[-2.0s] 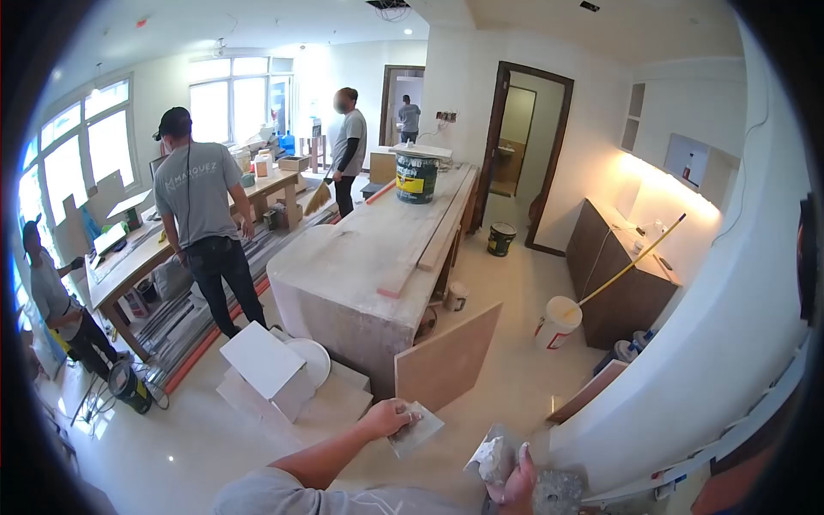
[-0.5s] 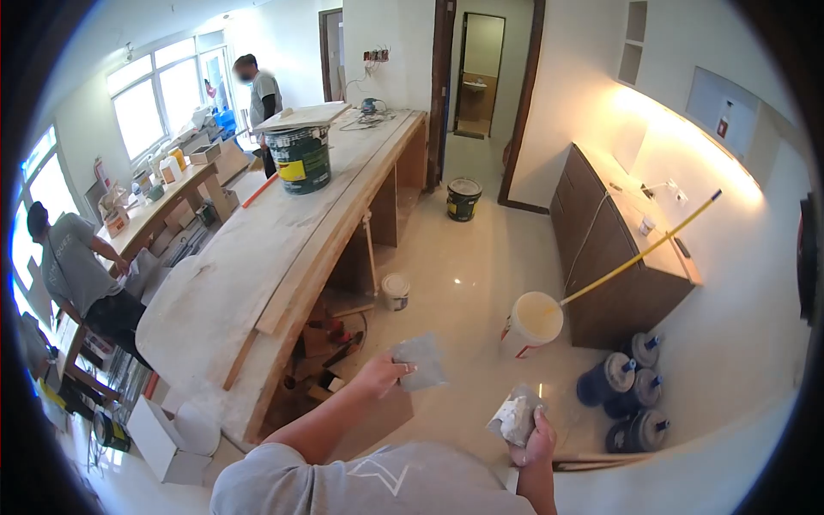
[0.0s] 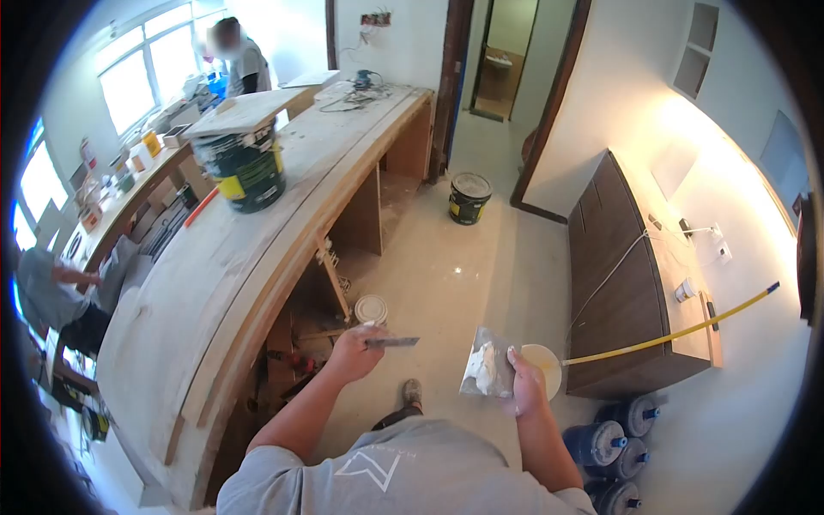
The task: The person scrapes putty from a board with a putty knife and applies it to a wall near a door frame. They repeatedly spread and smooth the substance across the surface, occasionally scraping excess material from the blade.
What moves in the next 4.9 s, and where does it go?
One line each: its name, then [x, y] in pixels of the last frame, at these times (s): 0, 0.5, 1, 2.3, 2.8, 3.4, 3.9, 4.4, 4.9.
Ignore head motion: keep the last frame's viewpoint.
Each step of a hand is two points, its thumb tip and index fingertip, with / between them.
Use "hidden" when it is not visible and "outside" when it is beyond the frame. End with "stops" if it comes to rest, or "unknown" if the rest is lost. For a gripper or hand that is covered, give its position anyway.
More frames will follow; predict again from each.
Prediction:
flat metal putty scraper: [393, 342] [481, 158] [461, 112] outside outside [422, 21] outside [421, 33] outside
metal scraper loaded with putty: [488, 366] [508, 193] [478, 129] [465, 78] [461, 85] stops
left hand: [381, 348]/[391, 339] [470, 167]/[485, 157] [456, 118]/[464, 113] outside outside [418, 25]/[425, 21] outside [418, 34]/[423, 31] outside
right hand: [512, 351]/[494, 348] [520, 185]/[509, 187] [484, 123]/[476, 126] [470, 77]/[465, 76] [465, 83]/[459, 84] stops

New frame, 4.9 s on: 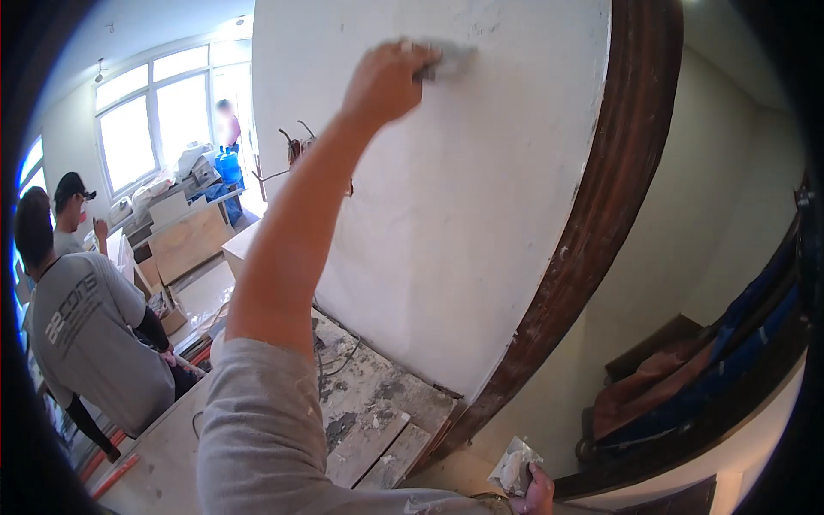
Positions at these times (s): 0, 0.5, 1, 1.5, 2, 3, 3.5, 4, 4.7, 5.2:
flat metal putty scraper: [440, 59] [413, 106] [433, 226] [464, 406] [460, 447] [422, 248] outside [559, 48] [582, 8] [553, 114]
metal scraper loaded with putty: [518, 467] [515, 467] [518, 469] [512, 464] [541, 460] [526, 424] [514, 444] [523, 454] [522, 461] [521, 464]
left hand: [413, 73]/[433, 54] [398, 123]/[415, 103] [409, 242]/[433, 221] [440, 419]/[463, 401] [438, 457]/[458, 448] [407, 256]/[411, 246] outside [520, 50]/[549, 37] [552, 15]/[576, 4] [540, 139]/[571, 110]
right hand: [531, 465]/[518, 461] [530, 463]/[519, 459] [535, 467]/[523, 461] [531, 460]/[518, 453] [561, 454]/[548, 447] [544, 421]/[536, 416] [532, 443]/[524, 439] [538, 452]/[532, 454] [540, 460]/[527, 462] [536, 462]/[522, 457]

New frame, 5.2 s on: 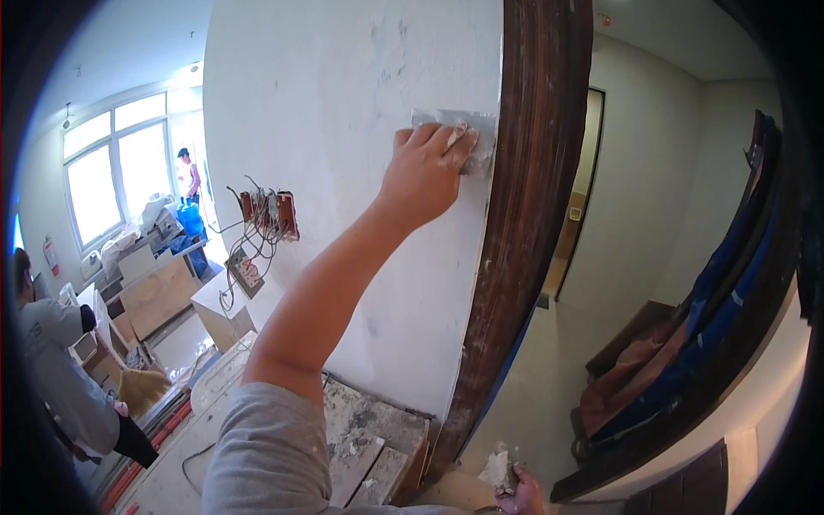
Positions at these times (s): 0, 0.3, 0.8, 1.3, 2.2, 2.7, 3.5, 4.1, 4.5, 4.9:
flat metal putty scraper: [455, 140] [450, 199] [416, 177] [459, 49] [430, 330] [466, 449] [440, 429] [434, 209] [433, 281] [425, 355]
metal scraper loaded with putty: [501, 470] [501, 471] [504, 474] [495, 468] [499, 466] [510, 437] [560, 434] [519, 451] [518, 455] [511, 460]
left hand: [446, 166]/[471, 134] [447, 222]/[466, 194] [402, 199]/[427, 167] [432, 69]/[458, 50] [424, 348]/[441, 328] [442, 470]/[474, 450] [426, 440]/[443, 426] [427, 228]/[452, 202] [435, 305]/[452, 281] [417, 362]/[434, 344]
right hand: [516, 466]/[501, 463] [517, 469]/[502, 468] [523, 471]/[509, 471] [509, 466]/[495, 465] [518, 462]/[506, 457] [525, 432]/[511, 425] [576, 431]/[569, 427] [536, 447]/[530, 444] [534, 452]/[528, 450] [529, 456]/[522, 454]

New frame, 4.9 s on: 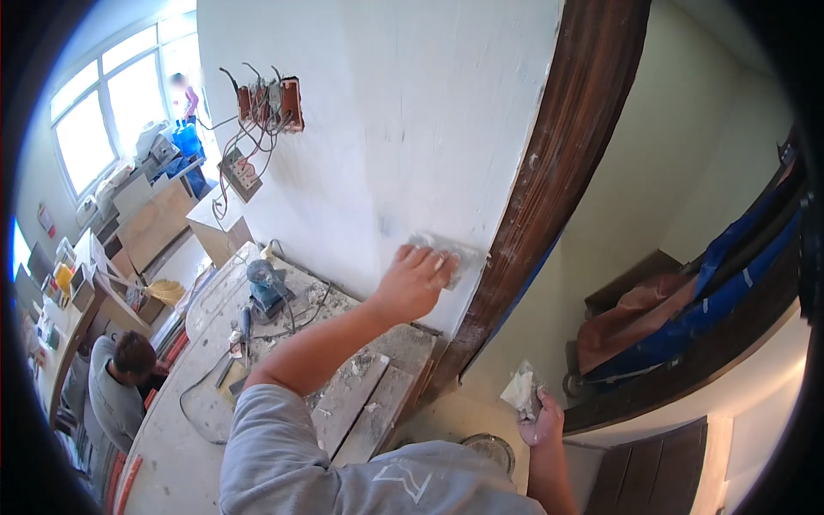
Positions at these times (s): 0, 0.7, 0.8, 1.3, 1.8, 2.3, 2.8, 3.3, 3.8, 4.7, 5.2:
flat metal putty scraper: [447, 261] [474, 133] [466, 173] [435, 294] outside outside [498, 77] [533, 402] [482, 413] [470, 390] [518, 431]
metal scraper loaded with putty: [523, 391] [525, 408] [524, 409] [524, 408] [521, 400] [528, 396] [523, 397] [541, 389] [573, 375] [495, 433] [534, 405]
left hand: [436, 270]/[458, 249] [468, 156]/[500, 133] [462, 197]/[488, 175] [439, 312]/[454, 295] outside outside [479, 110]/[512, 88] [508, 414]/[535, 400] [461, 410]/[470, 405] [444, 392]/[457, 383] [493, 452]/[524, 431]
right hand: [542, 389]/[535, 386] [542, 408]/[534, 405] [542, 409]/[535, 405] [541, 408]/[532, 404] [537, 396]/[529, 395] [543, 399]/[539, 396] [538, 393]/[530, 395] [560, 381]/[551, 374] [596, 393]/[576, 370] [508, 445]/[505, 433] [552, 401]/[538, 392]

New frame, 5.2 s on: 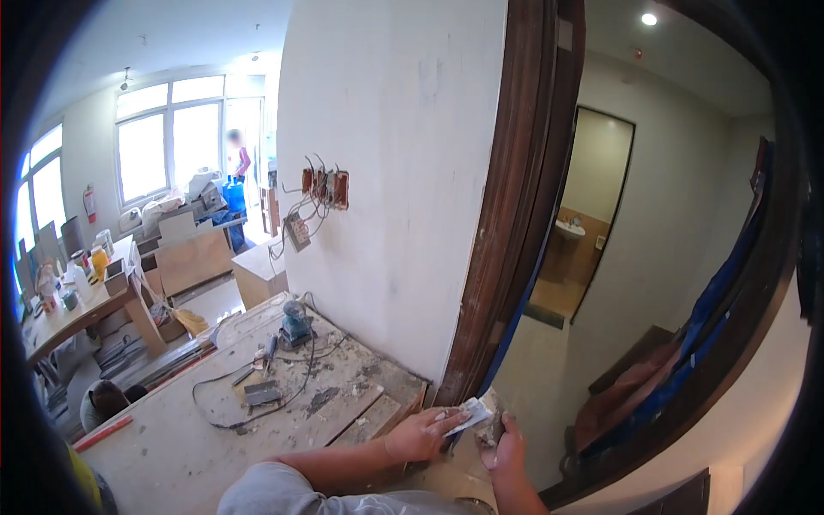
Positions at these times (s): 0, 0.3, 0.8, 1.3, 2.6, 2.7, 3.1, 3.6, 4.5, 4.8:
flat metal putty scraper: [466, 416] [439, 394] [445, 383] [402, 133] [430, 149] [422, 172] [427, 177] [432, 184] [418, 152] [409, 237]
metal scraper loaded with putty: [491, 417] [490, 405] [469, 402] [527, 393] [502, 408] [501, 406] [493, 396] [495, 409] [491, 421] [487, 418]
left hand: [446, 435]/[469, 413] [416, 409]/[433, 392] [429, 385]/[449, 388] [388, 138]/[390, 132] [419, 162]/[433, 145] [413, 176]/[430, 160] [425, 48]/[439, 40] [418, 201]/[436, 179] [403, 163]/[417, 145] [397, 252]/[411, 233]
right hand: [506, 414]/[495, 407] [510, 406]/[499, 400] [484, 398]/[476, 393] [541, 393]/[536, 390] [514, 408]/[509, 403] [512, 407]/[507, 403] [500, 400]/[496, 396] [509, 410]/[501, 409] [504, 423]/[502, 421] [501, 419]/[500, 418]

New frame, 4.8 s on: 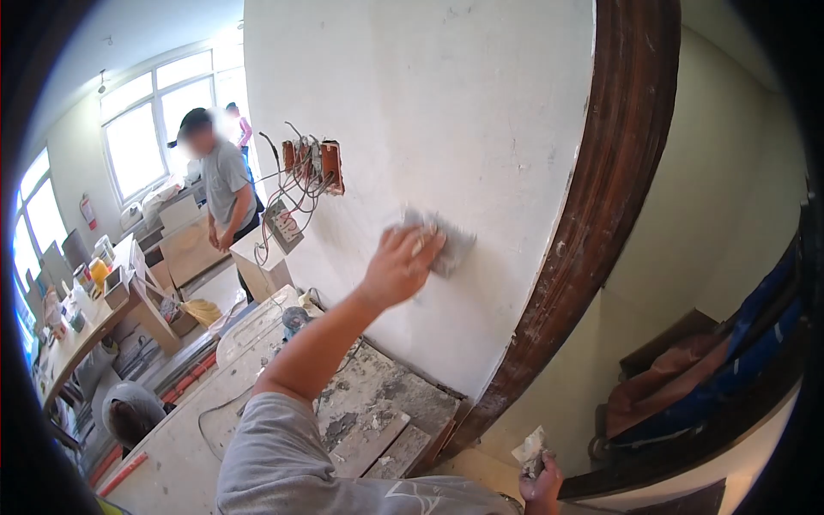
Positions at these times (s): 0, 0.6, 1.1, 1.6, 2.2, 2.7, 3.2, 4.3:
flat metal putty scraper: [438, 241] outside [415, 235] [394, 180] [434, 262] [406, 363] [429, 408] [416, 341]
metal scraper loaded with putty: [530, 452] [529, 451] [530, 459] [526, 462] [533, 473] [536, 475] [539, 473] [546, 472]
left hand: [421, 262]/[441, 236] outside [400, 256]/[415, 228] [393, 193]/[412, 168] [421, 276]/[439, 256] [393, 372]/[394, 366] [414, 368]/[415, 368] [413, 343]/[418, 336]
right hand: [546, 455]/[545, 452] [544, 452]/[540, 448] [545, 461]/[540, 457] [541, 463]/[538, 459] [547, 475]/[542, 468] [548, 477]/[542, 471] [554, 470]/[548, 467] [558, 470]/[553, 466]

